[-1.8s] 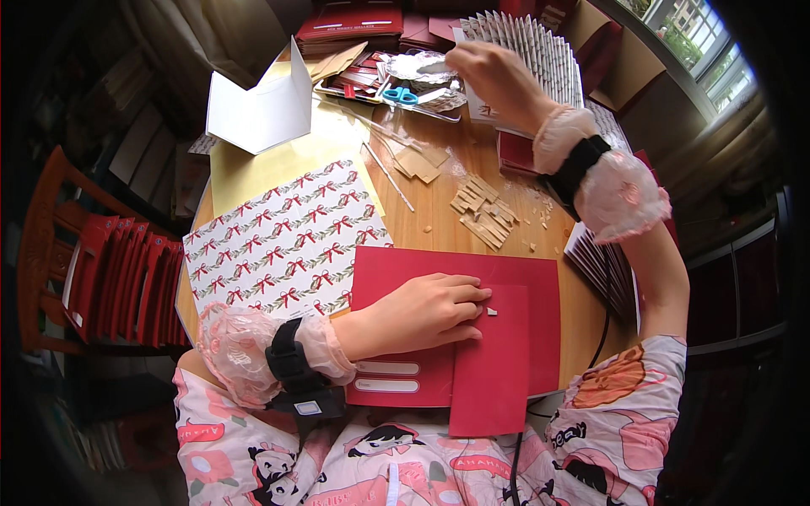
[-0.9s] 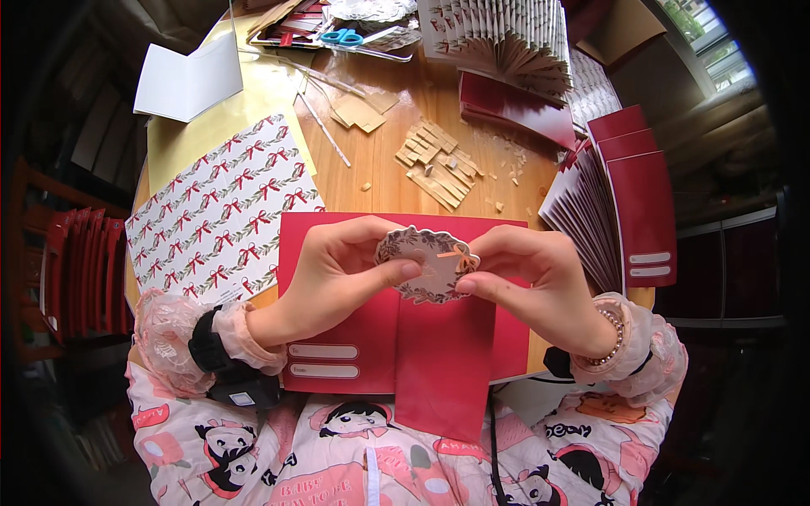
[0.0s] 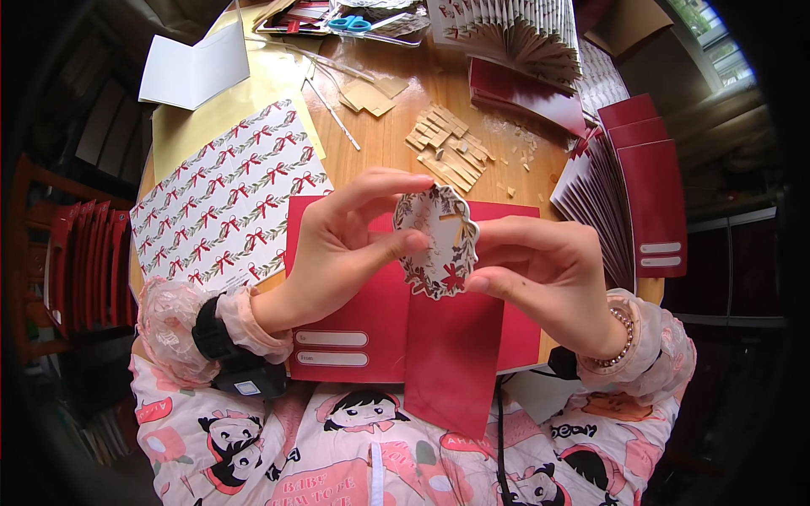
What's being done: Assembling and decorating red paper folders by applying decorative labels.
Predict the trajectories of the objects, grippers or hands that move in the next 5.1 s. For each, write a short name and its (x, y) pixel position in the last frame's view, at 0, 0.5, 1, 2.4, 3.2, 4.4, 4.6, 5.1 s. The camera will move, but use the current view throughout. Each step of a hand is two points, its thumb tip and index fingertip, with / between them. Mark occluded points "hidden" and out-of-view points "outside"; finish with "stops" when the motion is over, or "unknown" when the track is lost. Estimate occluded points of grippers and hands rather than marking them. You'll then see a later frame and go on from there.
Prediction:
wreath greeting label: (434, 242) (438, 229) (414, 198) (403, 190) (414, 188) (440, 230) (419, 209) (410, 194)
wreath greeting label: hidden hidden (455, 198) (358, 142) stops
wreath greeting label: hidden hidden hidden hidden hidden (367, 106) (349, 101) (349, 101)
left hand: (422, 262)/(429, 180) (439, 309)/(429, 160) (420, 260)/(404, 139) (435, 250)/(382, 124) (436, 247)/(392, 126) (447, 305)/(437, 164) (441, 280)/(408, 145) (432, 254)/(392, 135)
right hand: (474, 286)/(453, 235) (463, 265)/(452, 220) (486, 213)/(469, 187) (422, 221)/(411, 190) (439, 216)/(417, 191) (402, 92)/(393, 93) (412, 101)/(397, 99) (438, 224)/(424, 194)

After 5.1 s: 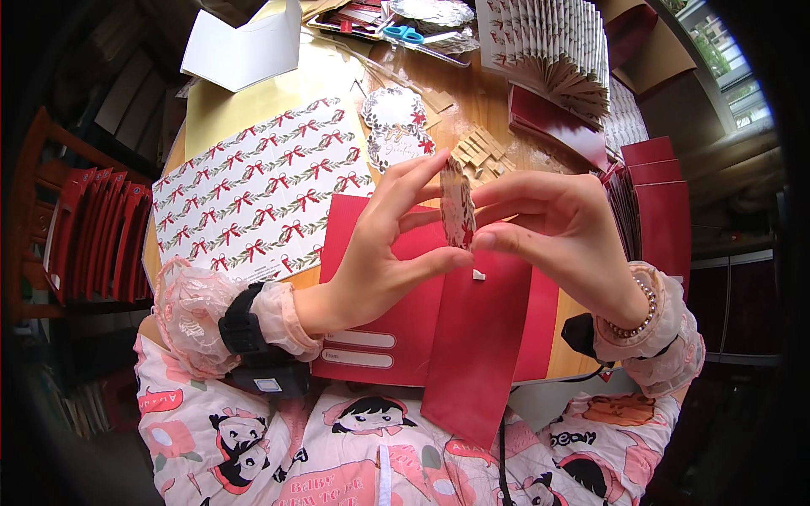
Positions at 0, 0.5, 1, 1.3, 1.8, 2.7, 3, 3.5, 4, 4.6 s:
wreath greeting label: (456, 206) (462, 209) (454, 236) (484, 251) (505, 256) (478, 318) (463, 323) (462, 312) stops
left hand: (468, 263)/(441, 148) (471, 271)/(447, 149) (468, 278)/(458, 174) (457, 249)/(467, 188) (469, 293)/(454, 194) (460, 319)/(464, 279) (446, 318)/(447, 294) (440, 308)/(444, 281) (441, 310)/(446, 282) (448, 326)/(433, 274)
right hand: (483, 236)/(471, 207) (485, 225)/(472, 203) (494, 266)/(484, 203) (520, 264)/(519, 211) (541, 246)/(527, 216) (496, 297)/(495, 283) (491, 310)/(490, 288) (497, 317)/(481, 286) (498, 321)/(474, 284) (514, 330)/(515, 282)

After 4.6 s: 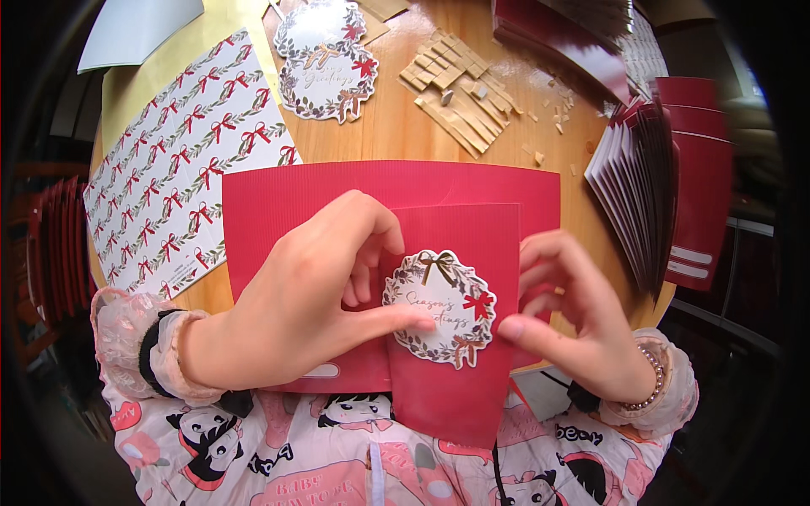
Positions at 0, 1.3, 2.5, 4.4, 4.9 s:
folded red paper folder: (452, 329) (694, 231) hidden hidden hidden
red folder sheet with To/From fields: (386, 268) (386, 268) (402, 277) (441, 250) (435, 263)
wreath greeting label: (439, 307) (681, 207) hidden hidden hidden
left hand: (415, 326)/(388, 257) (417, 274)/(419, 227) (393, 298)/(431, 175) (214, 135)/(284, 69) (386, 343)/(476, 281)
right hand: (507, 333)/(512, 262) (694, 207)/(701, 199) (528, 277)/(551, 185) (587, 279)/(579, 246) (601, 314)/(570, 244)

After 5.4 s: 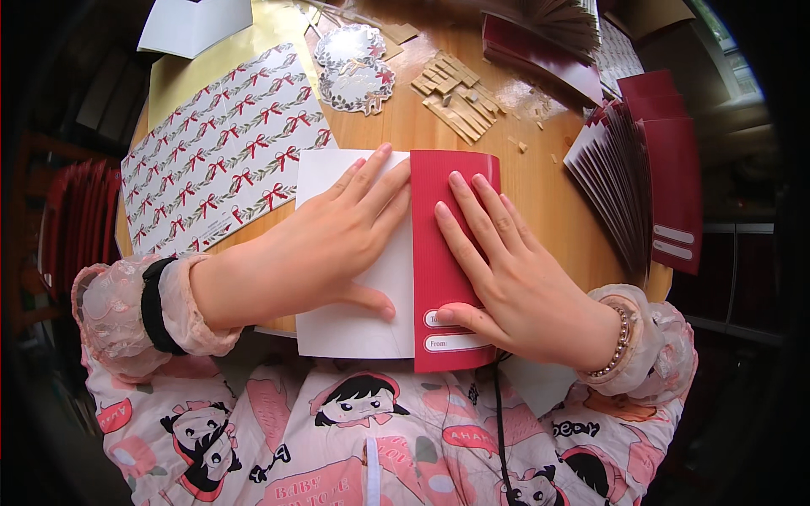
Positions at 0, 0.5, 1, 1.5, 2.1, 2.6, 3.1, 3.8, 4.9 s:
red folder sheet with To/From fields: (408, 259) (399, 252) (401, 252) (403, 253) (397, 253) (401, 251) (403, 249) (459, 254) (440, 252)
right hand: (437, 313)/(446, 207) (425, 304)/(445, 203) (428, 305)/(443, 203) (485, 317)/(486, 194) (488, 340)/(488, 203) (481, 335)/(444, 218) (482, 336)/(444, 220) (478, 309)/(454, 226) (486, 317)/(490, 216)

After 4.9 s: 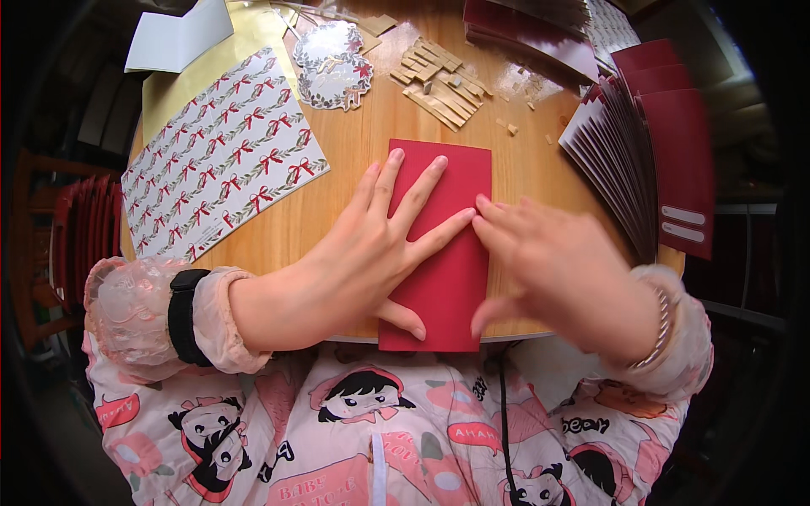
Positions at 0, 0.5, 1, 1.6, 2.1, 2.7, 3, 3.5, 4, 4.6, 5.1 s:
red folder sheet with To/From fields: (437, 247) (446, 228) (436, 275) stops
small white adhesive foam pad: hidden hidden (439, 81) (443, 105) (430, 158) (426, 197) (424, 199) (430, 200) (429, 198) (427, 201) (420, 201)
left hand: (414, 326)/(462, 209) (420, 207)/(433, 124) (425, 214)/(433, 95) (431, 216)/(438, 97) (425, 191)/(415, 159) (409, 211)/(405, 198) (413, 217)/(408, 199) (398, 233)/(385, 179) (415, 220)/(416, 197) (409, 219)/(415, 205) (402, 230)/(409, 207)
right hand: (487, 313)/(488, 208) (485, 96)/(488, 87) (448, 85)/(438, 70) (461, 102)/(463, 96) (446, 162)/(447, 170) (458, 209)/(451, 195) (451, 217)/(449, 200) (451, 215)/(456, 204) (455, 211)/(452, 203) (451, 218)/(450, 207) (448, 237)/(433, 213)

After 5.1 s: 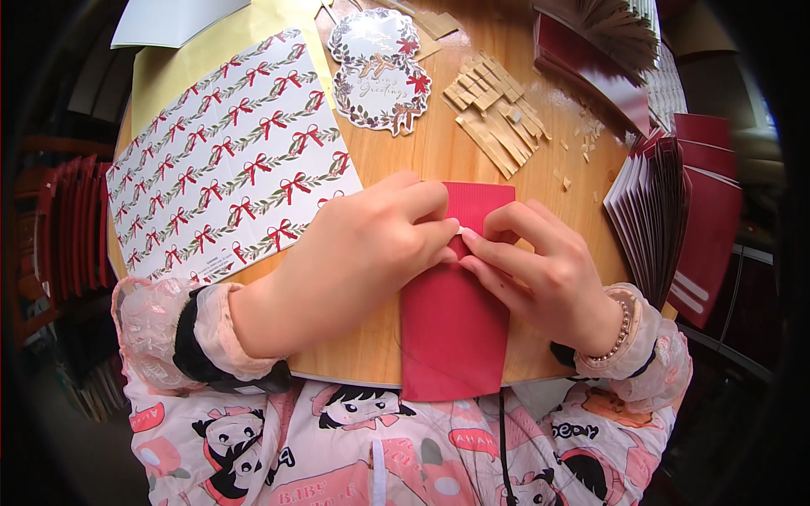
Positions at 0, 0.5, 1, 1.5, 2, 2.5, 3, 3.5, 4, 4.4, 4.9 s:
wreath greeting label: (373, 38) (373, 38) (380, 23) (381, 14) (498, 184) (469, 286) (460, 272) (458, 268) (456, 265) (462, 258) (467, 256)
small white adhesive foam pad: (461, 231) (474, 205) (474, 205) (474, 205) (474, 205) (474, 205) hidden hidden hidden hidden hidden
left hand: (435, 256)/(446, 234) (436, 231)/(438, 206) (456, 222)/(452, 193) (464, 226)/(461, 194) (430, 208)/(434, 181) (451, 258)/(443, 230) (445, 250)/(451, 232) (439, 249)/(450, 228) (434, 244)/(441, 212) (438, 232)/(447, 199) (426, 331)/(478, 180)
right hand: (478, 263)/(468, 241) (494, 217)/(494, 189) (384, 69)/(408, 4) (380, 54)/outside (511, 249)/(528, 109) (501, 327)/(483, 238) (494, 329)/(474, 238) (496, 331)/(471, 234) (497, 325)/(470, 232) (493, 322)/(495, 216) (501, 320)/(499, 262)

